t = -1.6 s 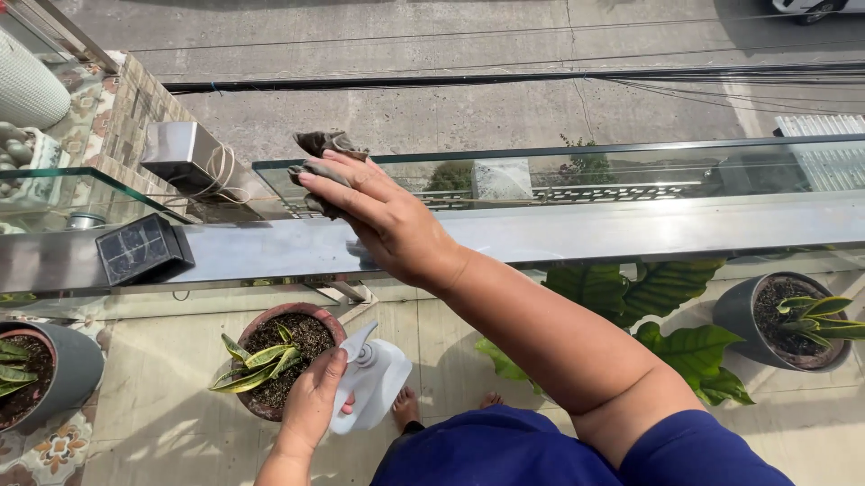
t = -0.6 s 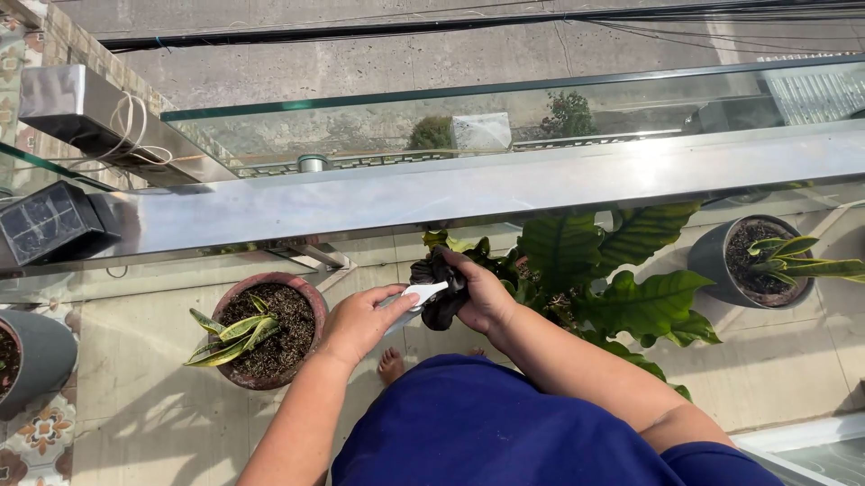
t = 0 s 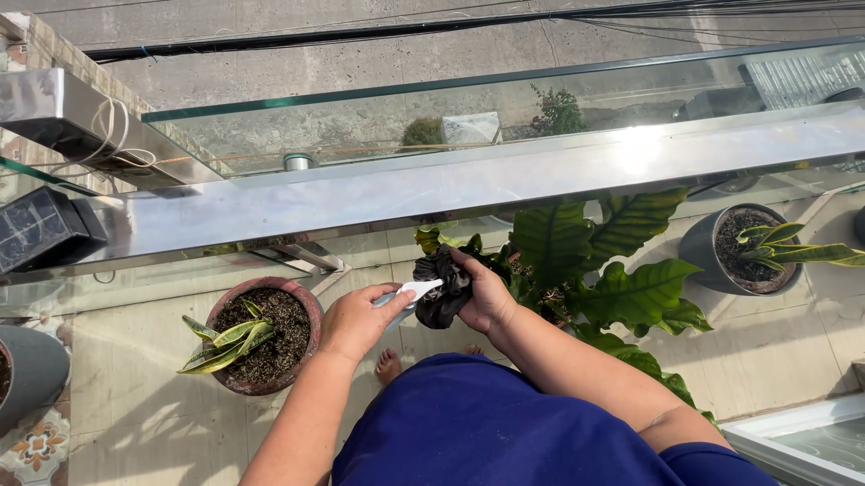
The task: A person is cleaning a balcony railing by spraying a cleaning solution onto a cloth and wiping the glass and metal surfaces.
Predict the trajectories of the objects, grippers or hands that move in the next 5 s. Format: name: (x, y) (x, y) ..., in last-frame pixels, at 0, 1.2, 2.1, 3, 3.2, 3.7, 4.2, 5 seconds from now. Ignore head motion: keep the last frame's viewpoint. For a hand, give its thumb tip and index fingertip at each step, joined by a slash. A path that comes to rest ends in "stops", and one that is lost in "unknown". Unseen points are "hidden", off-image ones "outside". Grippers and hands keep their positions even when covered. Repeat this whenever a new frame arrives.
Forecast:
white pump bottle: (400, 306) (323, 330) (266, 285) (260, 283) stops
dark gray cleaning cloth: (442, 288) (404, 282) (339, 137) (258, 54) (260, 75) (286, 90) stops
left hand: (412, 292)/(398, 291) (332, 331)/(302, 292) (274, 292)/(245, 221) stops
right hand: (451, 253)/(438, 256) (419, 245)/(402, 249) (311, 168)/(311, 170) (243, 92)/(196, 87) (240, 144)/(190, 98) (253, 150)/(220, 106) (257, 152)/(225, 105) (251, 152)/(218, 102)

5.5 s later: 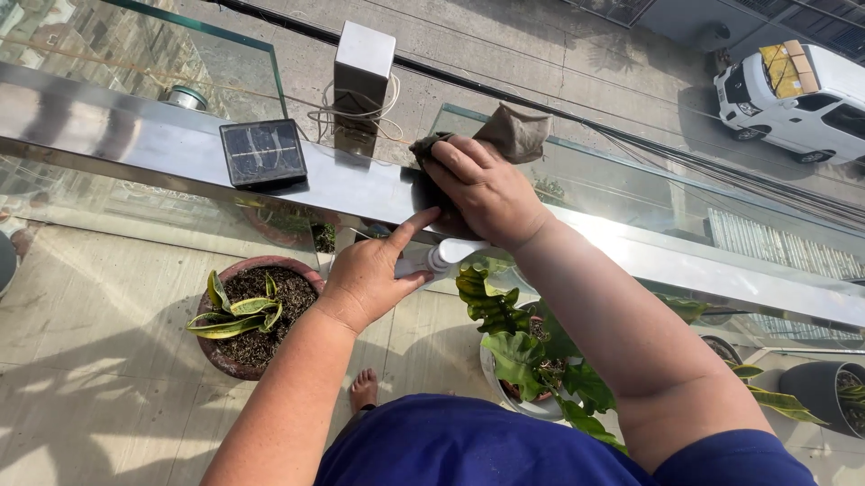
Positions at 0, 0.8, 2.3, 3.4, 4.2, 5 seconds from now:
white pump bottle: (423, 263) (426, 276) (498, 300) (486, 291) (378, 335) (346, 357)
dark gray cleaning cloth: (484, 146) (531, 178) (694, 221) (696, 229) (470, 191) (360, 182)
left hand: (428, 281)/(430, 211) (441, 286)/(429, 210) (516, 288)/(489, 222) (499, 295)/(487, 227) (392, 346)/(350, 277) (353, 362)/(321, 308)
right hand: (422, 199)/(431, 168) (489, 183)/(483, 179) (691, 224)/(704, 232) (699, 235)/(709, 245) (414, 167)/(405, 169) (355, 208)/(368, 194)

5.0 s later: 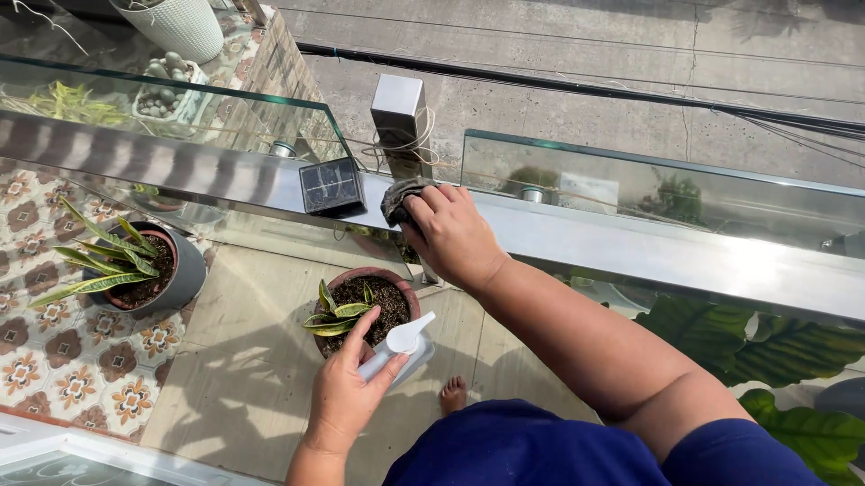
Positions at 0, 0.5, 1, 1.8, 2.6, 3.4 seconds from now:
white pump bottle: (401, 355) (419, 333) (506, 211) (553, 189) (544, 185) (544, 185)
dark gray cleaning cloth: (406, 201) (667, 233) (783, 260) (678, 239) outside (575, 357)
left hand: (402, 359)/(378, 310) (420, 344)/(413, 296) (513, 205)/(507, 148) (572, 169)/(574, 98) (328, 214)/(296, 185) (460, 248)/(458, 198)
right hand: (402, 224)/(412, 211) (660, 248)/(679, 232) (770, 271)/(796, 261) (661, 258)/(674, 242) outside (588, 334)/(584, 337)

